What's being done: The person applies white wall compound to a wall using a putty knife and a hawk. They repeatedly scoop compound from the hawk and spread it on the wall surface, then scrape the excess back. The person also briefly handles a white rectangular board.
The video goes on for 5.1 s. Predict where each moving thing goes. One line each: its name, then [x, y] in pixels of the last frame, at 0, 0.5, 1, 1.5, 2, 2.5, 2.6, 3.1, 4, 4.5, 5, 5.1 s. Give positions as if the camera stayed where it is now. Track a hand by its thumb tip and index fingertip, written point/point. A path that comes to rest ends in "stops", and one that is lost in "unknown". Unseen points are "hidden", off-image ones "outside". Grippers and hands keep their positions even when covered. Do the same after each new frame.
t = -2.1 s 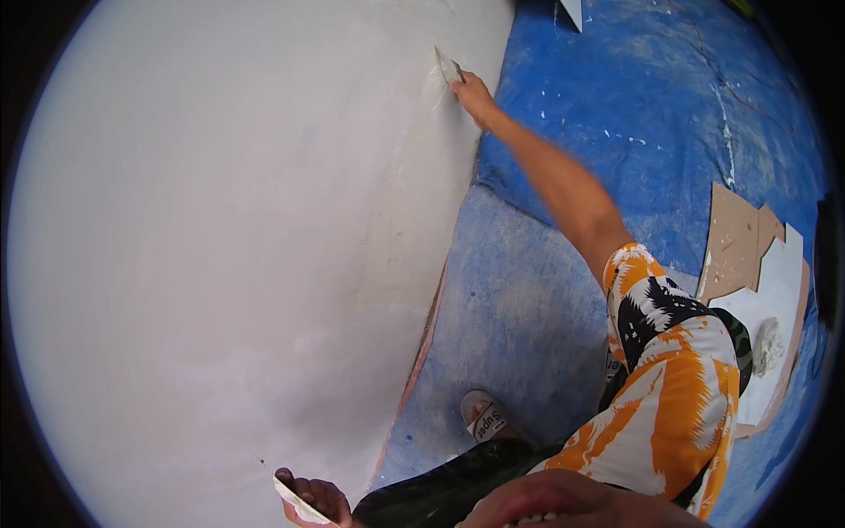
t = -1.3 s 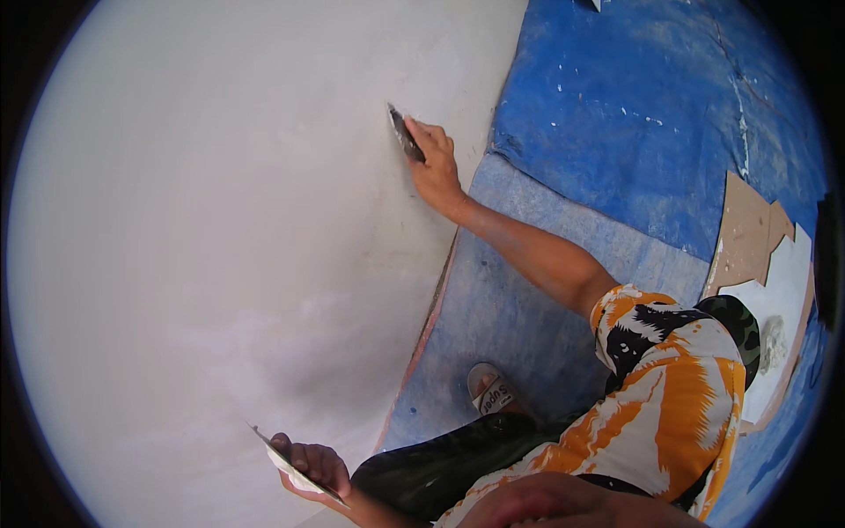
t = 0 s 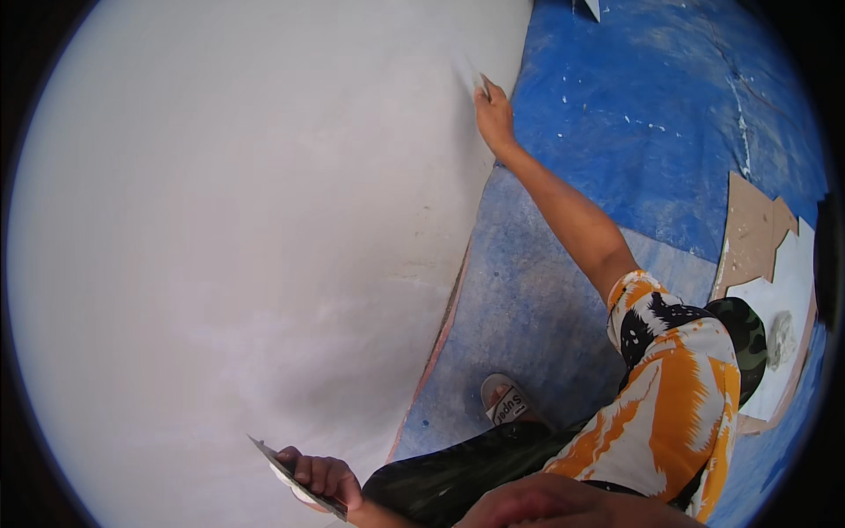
metal putty scraper: [478, 82] [366, 300] [479, 73] [468, 34] [380, 327] [444, 65] [461, 96] [368, 160] [366, 332] [452, 72] [432, 217] [479, 93]
metal scraper loaded with white compound: [297, 479] [304, 464] [304, 462] [307, 467] [309, 457] [309, 466] [307, 466] [313, 470] [306, 463] [304, 471] [299, 472] [297, 473]
left hand: [286, 472]/[281, 453] [285, 453]/[284, 436] [288, 452]/[286, 438] [289, 454]/[288, 438] [291, 448]/[289, 432] [285, 451]/[292, 444] [283, 451]/[290, 445] [284, 454]/[288, 438] [285, 454]/[283, 438] [287, 460]/[285, 445] stops
right hand: [472, 119]/[469, 100] [392, 299]/[359, 291] [484, 102]/[480, 76] [472, 57]/[470, 40] [405, 319]/[373, 322] [471, 81]/[454, 59] [484, 94]/[469, 73] [400, 183]/[375, 150] [401, 320]/[366, 302] [456, 96]/[450, 72] [451, 219]/[434, 196] [478, 110]/[476, 91]

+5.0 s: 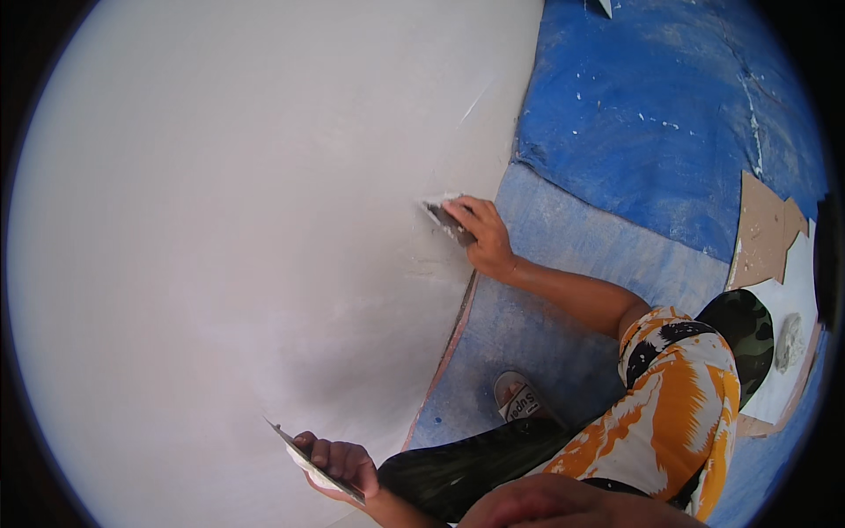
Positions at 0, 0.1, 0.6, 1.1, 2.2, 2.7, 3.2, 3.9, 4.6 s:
metal putty scraper: [449, 219] [494, 96] [402, 205] [449, 103] [508, 91] [395, 299] [436, 358] [464, 300] [482, 321]
metal scraper loaded with white compound: [314, 465] [312, 465] [319, 454] [316, 459] [311, 473] [320, 457] [396, 360] [427, 350] [407, 346]
left hand: [302, 454]/[298, 439] [301, 455]/[298, 439] [301, 445]/[301, 430] [298, 449]/[300, 434] [300, 463]/[294, 447] [296, 446]/[295, 429] [366, 358]/[381, 334] [431, 362]/[425, 336] [371, 340]/[382, 324]
right hand: [467, 221]/[451, 199] [493, 113]/[491, 95] [438, 203]/[402, 184] [476, 107]/[448, 80] [499, 107]/[497, 91] [420, 300]/[389, 289] [453, 356]/[415, 359] [477, 271]/[456, 274] [510, 314]/[463, 334]

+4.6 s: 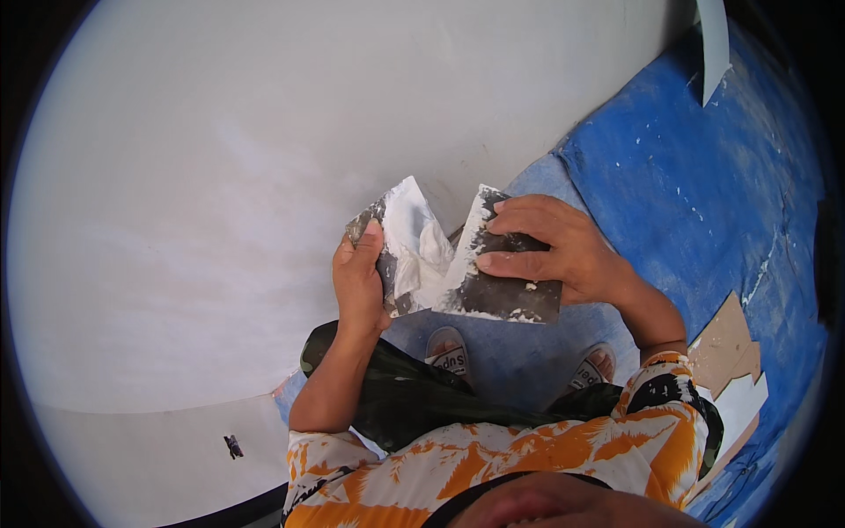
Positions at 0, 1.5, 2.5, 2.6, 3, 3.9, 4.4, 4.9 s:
metal putty scraper: [502, 259] [564, 92] [432, 188] [418, 210] [601, 76] [547, 124] [453, 219] [537, 178]
metal scraper loaded with white compound: [400, 248] [353, 296] [341, 304] [332, 303] [307, 313] [302, 314] [304, 307] [294, 311]
left hand: [368, 222]/[384, 212] [317, 264]/[334, 253] [303, 271]/[323, 255] [295, 272]/[316, 254] [272, 276]/[290, 273] [267, 290]/[291, 283] [264, 280]/[298, 274] [258, 285]/[288, 275]
right hand: [524, 268]/[483, 260] [557, 117]/[565, 94] [432, 200]/[445, 170] [426, 220]/[432, 190] [595, 84]/[600, 76] [534, 136]/[544, 122] [453, 228]/[456, 203] [533, 184]/[541, 167]

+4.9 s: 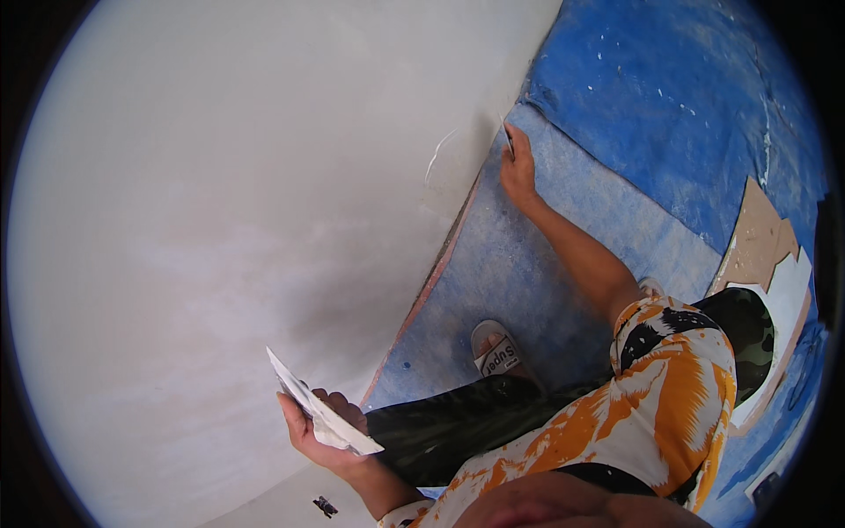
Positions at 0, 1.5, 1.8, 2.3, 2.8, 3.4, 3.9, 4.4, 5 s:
metal putty scraper: [507, 140] [415, 248] [524, 50] [395, 210] [436, 323] [469, 244] [561, 35] [566, 58] [533, 22]
metal scraper loaded with white compound: [321, 408] [329, 394] [322, 404] [323, 399] [372, 311] [418, 283] [391, 330] [389, 364] [387, 364]
left hand: [279, 398]/[299, 381] [285, 382]/[311, 370] [282, 389]/[305, 378] [278, 387]/[302, 368] [346, 307]/[362, 289] [422, 325]/[399, 278] [340, 326]/[364, 299] [336, 357]/[362, 328] [330, 359]/[354, 329]
right hand: [505, 148]/[506, 126] [430, 257]/[412, 240] [521, 70]/[522, 44] [413, 218]/[389, 208] [445, 311]/[416, 309] [481, 221]/[452, 227] [567, 39]/[550, 34] [564, 61]/[559, 58] [535, 42]/[533, 29]

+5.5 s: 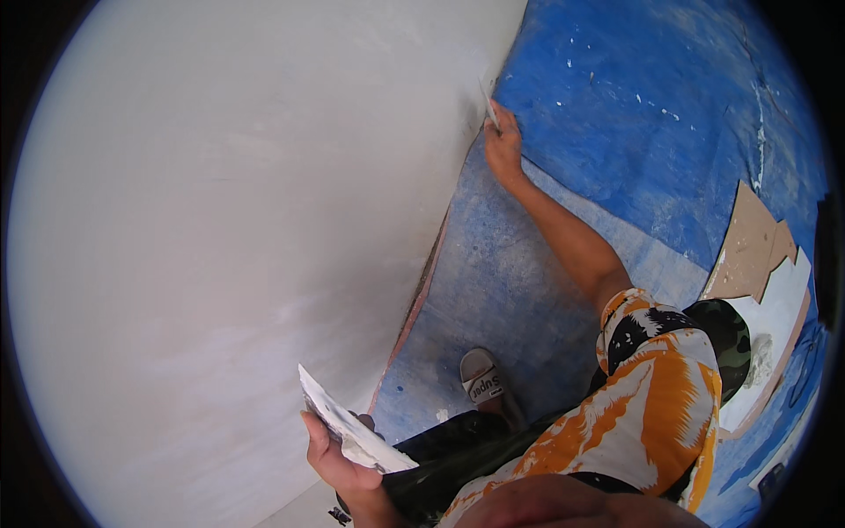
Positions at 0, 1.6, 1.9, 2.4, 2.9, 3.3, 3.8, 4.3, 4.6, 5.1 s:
metal putty scraper: [490, 108] [405, 247] [403, 299] [447, 221] [414, 226] [443, 63] [386, 306] [433, 106] [375, 303] [488, 51]
metal scraper loaded with white compound: [347, 426] [325, 462] [323, 457] [305, 452] [302, 448] [306, 454] [302, 450] [306, 460] [307, 462] [301, 456]
left hand: [297, 416]/[318, 400] [283, 445]/[302, 436] [283, 440]/[300, 432] [275, 434]/[287, 425] [275, 433]/[289, 428] [277, 439]/[290, 435] [276, 434]/[287, 428] [286, 450]/[288, 438] [280, 445]/[288, 439] [278, 444]/[284, 433]
right hand: [486, 122]/[485, 100] [415, 252]/[404, 226] [408, 301]/[400, 278] [439, 243]/[440, 225] [430, 227]/[420, 202] [454, 95]/[445, 63] [399, 299]/[378, 290] [438, 126]/[433, 99] [394, 306]/[368, 300] [486, 69]/[487, 48]

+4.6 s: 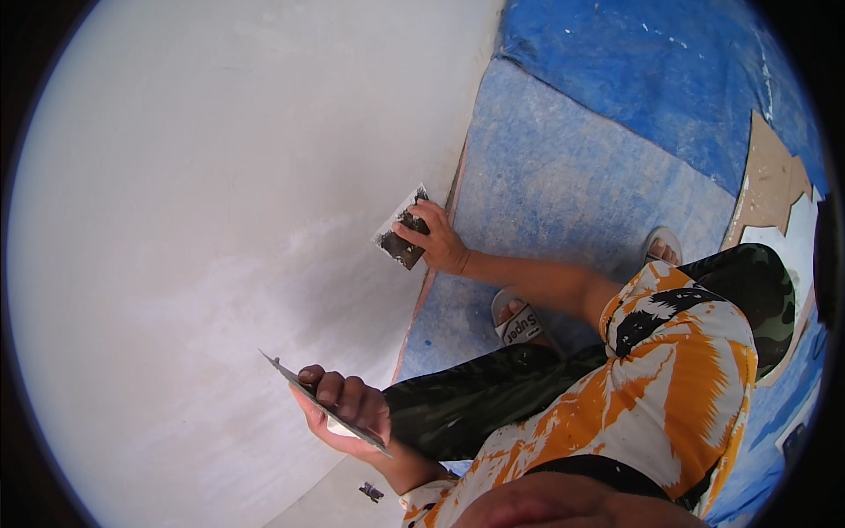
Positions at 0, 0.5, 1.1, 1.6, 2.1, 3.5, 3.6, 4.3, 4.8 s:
metal putty scraper: [405, 228] outside [412, 244] [426, 225] [429, 213] [438, 214] [432, 315] [483, 90] [351, 217]
metal scraper loaded with white compound: [329, 408] [322, 404] [323, 404] [319, 401] [328, 388] [418, 285] [399, 276] [325, 393] [318, 389]
left hand: [295, 389]/[305, 375] [294, 391]/[301, 373] [297, 388]/[301, 372] [297, 388]/[298, 371] [292, 375]/[302, 357] [389, 285]/[401, 268] [387, 291]/[400, 272] [292, 390]/[302, 382] [286, 386]/[293, 371]
right hand: [425, 233]/[397, 222] outside [430, 248]/[407, 233] [438, 224]/[432, 201] [440, 221]/[429, 193] [460, 243]/[417, 218] [454, 315]/[408, 315] [481, 108]/[484, 86] [371, 240]/[354, 197]

